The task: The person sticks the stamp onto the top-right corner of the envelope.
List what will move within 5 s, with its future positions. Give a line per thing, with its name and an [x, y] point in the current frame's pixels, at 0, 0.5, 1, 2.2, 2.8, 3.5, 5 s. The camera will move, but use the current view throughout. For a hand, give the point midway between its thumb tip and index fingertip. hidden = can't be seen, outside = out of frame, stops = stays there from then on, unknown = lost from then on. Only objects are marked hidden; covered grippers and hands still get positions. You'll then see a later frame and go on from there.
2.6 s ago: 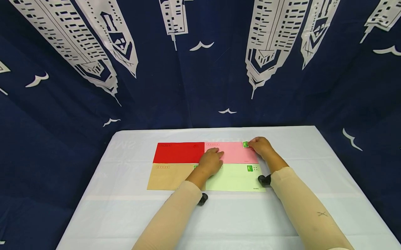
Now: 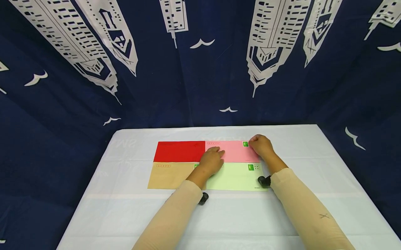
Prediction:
right hand: [255, 143] [251, 144] [249, 145] [249, 147] [249, 150] [247, 150] [251, 145]

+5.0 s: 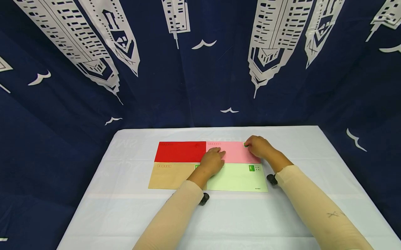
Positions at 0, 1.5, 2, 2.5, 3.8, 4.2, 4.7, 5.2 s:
right hand: [252, 146] [251, 145] [251, 145] [251, 144] [256, 137] [256, 136] [259, 137] [262, 138]

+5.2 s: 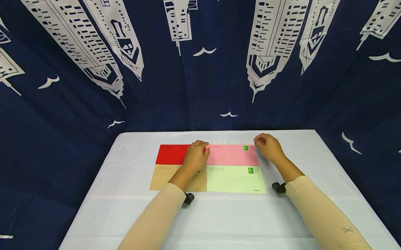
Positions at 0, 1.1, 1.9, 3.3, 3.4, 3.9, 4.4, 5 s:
left hand: [213, 146] [200, 148] [193, 150] [184, 155] stops
right hand: [260, 140] [266, 143] [269, 148] [274, 154] stops

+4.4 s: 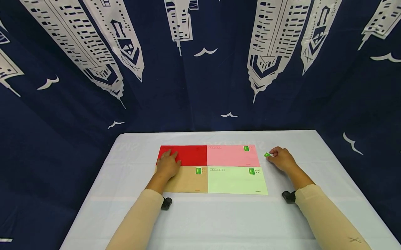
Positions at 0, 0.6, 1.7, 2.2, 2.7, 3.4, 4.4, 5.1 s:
green postage stamp: [267, 155] [267, 155] [266, 155] [267, 154] [267, 154] [267, 154] [266, 151] [261, 149]
right hand: [274, 156] [274, 156] [274, 156] [275, 155] [275, 153] [275, 151] [274, 148] [269, 146]

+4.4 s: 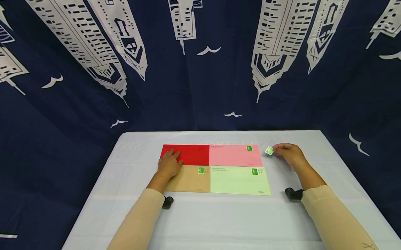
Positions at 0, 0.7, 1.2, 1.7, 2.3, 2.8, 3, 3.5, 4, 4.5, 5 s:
green postage stamp: [269, 151] [264, 149] [258, 149] [253, 147] [248, 146] [245, 146] [243, 146] [239, 145] [234, 145] [227, 147] [223, 146]
right hand: [278, 148] [273, 146] [267, 145] [262, 144] [257, 144] [254, 143] [252, 143] [248, 142] [242, 142] [236, 143] [231, 143]

